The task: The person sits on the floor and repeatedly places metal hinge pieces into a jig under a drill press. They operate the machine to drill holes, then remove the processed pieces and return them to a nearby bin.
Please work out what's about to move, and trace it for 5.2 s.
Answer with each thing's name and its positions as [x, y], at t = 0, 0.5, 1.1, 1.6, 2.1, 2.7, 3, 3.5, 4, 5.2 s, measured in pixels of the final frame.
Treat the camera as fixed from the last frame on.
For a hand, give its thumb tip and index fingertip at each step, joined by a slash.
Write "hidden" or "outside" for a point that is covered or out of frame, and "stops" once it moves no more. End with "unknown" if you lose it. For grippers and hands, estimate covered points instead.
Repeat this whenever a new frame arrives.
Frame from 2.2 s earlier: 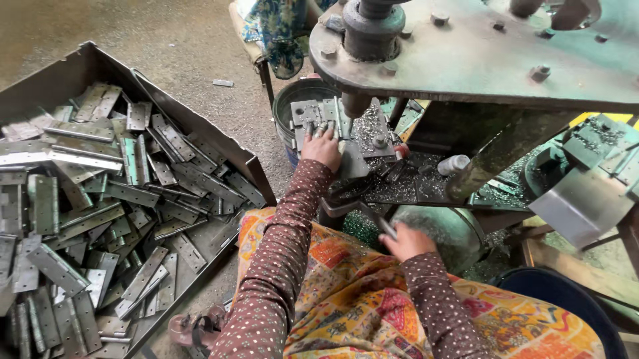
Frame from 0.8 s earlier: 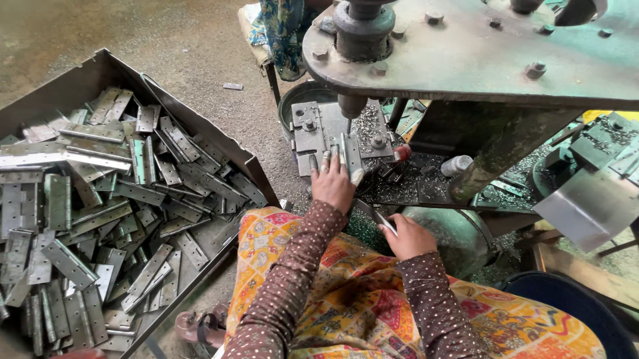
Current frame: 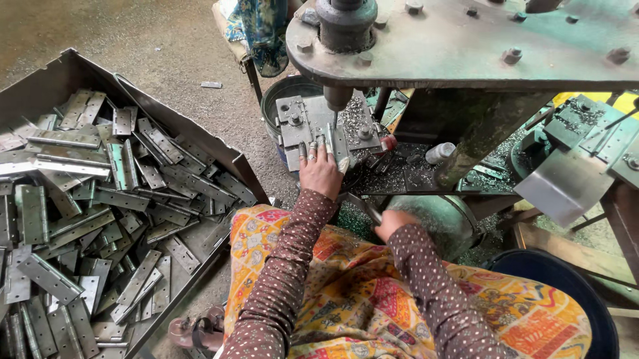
bent metal drill press lever: [360, 204] [363, 208] [361, 207] [361, 214] [365, 201] [364, 198] [361, 205] [369, 193] [372, 195] [362, 203]
steel hinge: [330, 143] [333, 142] [328, 130] [329, 123] [326, 115] [325, 111] stops
steel hinge: [139, 277] [139, 277] [139, 277] [139, 277] [139, 277] [139, 277] [139, 277] [139, 277] [140, 287] [317, 143]
left hand: [332, 163]/[326, 150] [332, 163]/[328, 150] [331, 157]/[326, 149] [331, 151]/[328, 143] [329, 148]/[328, 144] [329, 141]/[325, 143] [326, 138]/[322, 139] [217, 213]/[208, 210] [151, 275]/[151, 272] [304, 162]/[305, 145]
right hand: [380, 231]/[388, 229] [374, 231]/[384, 228] [374, 234]/[384, 228] [375, 239]/[385, 232] [377, 228]/[391, 226] [375, 222]/[390, 220] [373, 233]/[381, 227] [392, 222]/[410, 219] [391, 222]/[408, 218] [376, 229]/[393, 225]

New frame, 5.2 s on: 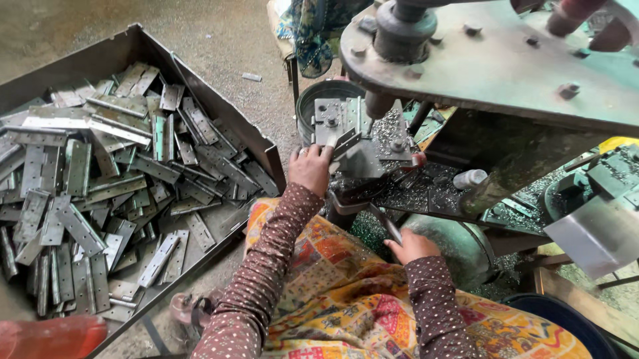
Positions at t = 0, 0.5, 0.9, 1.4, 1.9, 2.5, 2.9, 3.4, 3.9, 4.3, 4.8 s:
steel hinge: [342, 145] [357, 152] [349, 150] [344, 146] [349, 154] [363, 161] [360, 151] [359, 144] [359, 140] [357, 140] [353, 132]
left hand: [326, 162]/[330, 146] [346, 175]/[343, 161] [340, 183]/[334, 162] [327, 159]/[321, 153] [329, 186]/[329, 164] [376, 186]/[357, 176] [362, 176]/[355, 168] [363, 172]/[355, 165] [361, 161]/[357, 151] stops
right hand: [387, 241]/[405, 240] [386, 241]/[404, 242] [385, 241]/[404, 241] [386, 241]/[404, 240] [387, 241]/[405, 240] [388, 241]/[406, 240] [388, 237]/[405, 236] [386, 252]/[397, 250] [391, 242]/[405, 242] [392, 238]/[406, 235] [386, 247]/[395, 242]

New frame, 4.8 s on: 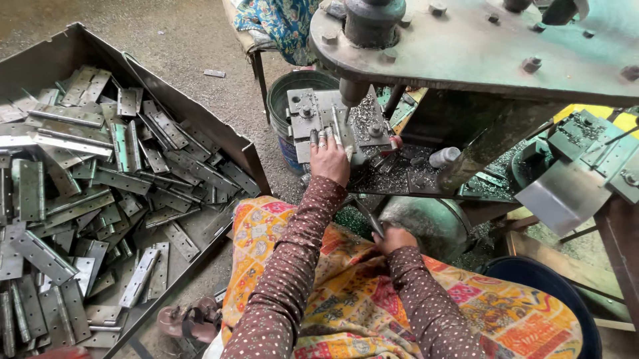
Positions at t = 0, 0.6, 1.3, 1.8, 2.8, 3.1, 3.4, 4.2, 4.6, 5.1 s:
steel hinge: [336, 126] [339, 120] [337, 105] [342, 149] [326, 141] [329, 150] [343, 142] [339, 136] [339, 131] [340, 124]
left hand: [339, 153]/[335, 143] [340, 154]/[336, 147] [333, 141]/[331, 141] [340, 182]/[340, 170] [328, 155]/[323, 144] [337, 171]/[318, 157] [354, 160]/[337, 152] [339, 160]/[336, 155] [342, 162]/[337, 157] [345, 150]/[340, 144]
right hand: [374, 236]/[382, 230] [372, 243]/[381, 238] [373, 238]/[381, 233] [383, 210]/[394, 201] [383, 211]/[393, 203] [384, 212]/[393, 204] [380, 220]/[391, 208] [378, 230]/[389, 225] [374, 241]/[383, 234] [375, 237]/[383, 229]

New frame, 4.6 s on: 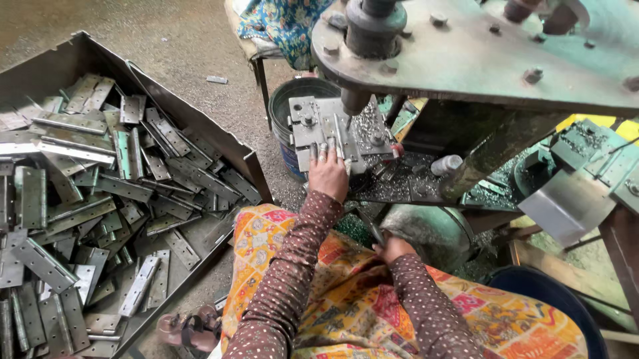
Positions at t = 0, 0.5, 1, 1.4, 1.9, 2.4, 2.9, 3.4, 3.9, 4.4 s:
bent metal drill press lever: [364, 216] [364, 218] [368, 211] [367, 212] [360, 212] [372, 205] [374, 207] [371, 210] [366, 213] [365, 212]
steel hinge: [338, 136] [340, 128] [337, 121] [338, 118] [330, 108] [337, 114] stops
steel hinge: [140, 285] [140, 285] [140, 285] [140, 285] [140, 285] [140, 285] [138, 278] [150, 271] [268, 151] [352, 167]
left hand: [341, 167]/[337, 161] [344, 154]/[340, 148] [339, 153]/[336, 152] [341, 147]/[336, 142] [338, 139]/[332, 138] [219, 220]/[208, 212] [160, 279]/[147, 265] [158, 283]/[157, 275] [265, 168]/[261, 157] [357, 188]/[337, 168]
right hand: [375, 246]/[384, 239] [375, 241]/[384, 233] [377, 236]/[393, 233] [377, 236]/[389, 230] [374, 248]/[385, 247] [389, 236]/[402, 229] [389, 235]/[403, 229] [382, 237]/[395, 232] [377, 237]/[391, 231] [376, 239]/[393, 232]

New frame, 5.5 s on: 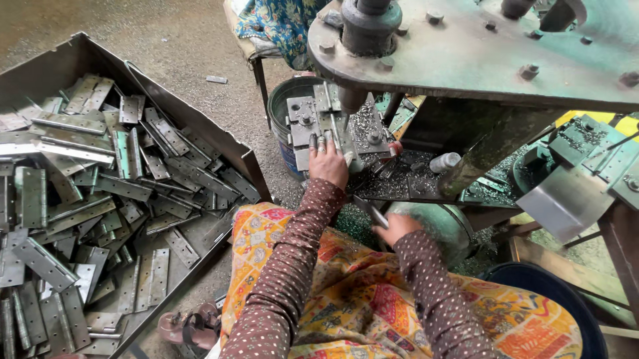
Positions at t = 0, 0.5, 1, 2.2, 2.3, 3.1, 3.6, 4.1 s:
steel hinge: [335, 133] [335, 139] [331, 126] [346, 171] [348, 172] [326, 148] [339, 150] [338, 145]
left hand: [338, 158]/[334, 147] [341, 166]/[336, 166] [337, 161]/[333, 159] [342, 188]/[341, 173] [345, 187]/[344, 177] [319, 160]/[313, 149] [345, 170]/[332, 157] [342, 165]/[331, 150]
right hand: [376, 231]/[390, 228] [376, 236]/[390, 233] [372, 245]/[381, 239] [388, 208]/[399, 200] [388, 208]/[399, 201] [383, 212]/[393, 204] [380, 221]/[390, 210] [375, 238]/[386, 229]

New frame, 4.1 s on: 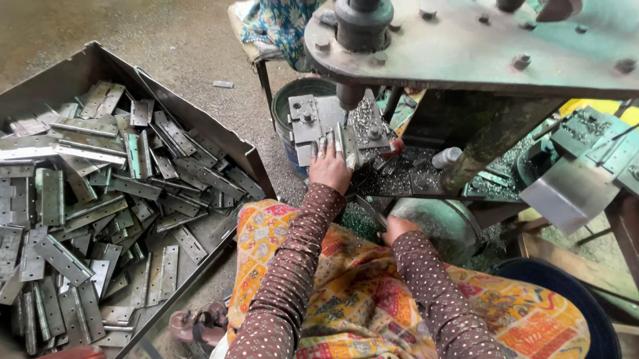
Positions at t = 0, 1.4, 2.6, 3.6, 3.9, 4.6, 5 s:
steel hinge: [341, 143] [338, 136] [337, 123] [334, 114] stops
steel hinge: [169, 272] [169, 272] [169, 272] [169, 272] [169, 272] [173, 258] [173, 254]
left hand: [347, 162]/[336, 148] [343, 154]/[336, 147] [340, 155]/[337, 147] [251, 185]/[245, 174] [165, 276]/[148, 271] [182, 259]/[174, 256] [172, 255]/[167, 251]
right hand: [380, 234]/[391, 226] [378, 229]/[390, 223] [376, 241]/[386, 236] [387, 225]/[403, 217] [390, 229]/[406, 220] [393, 228]/[411, 221] [393, 228]/[411, 221]

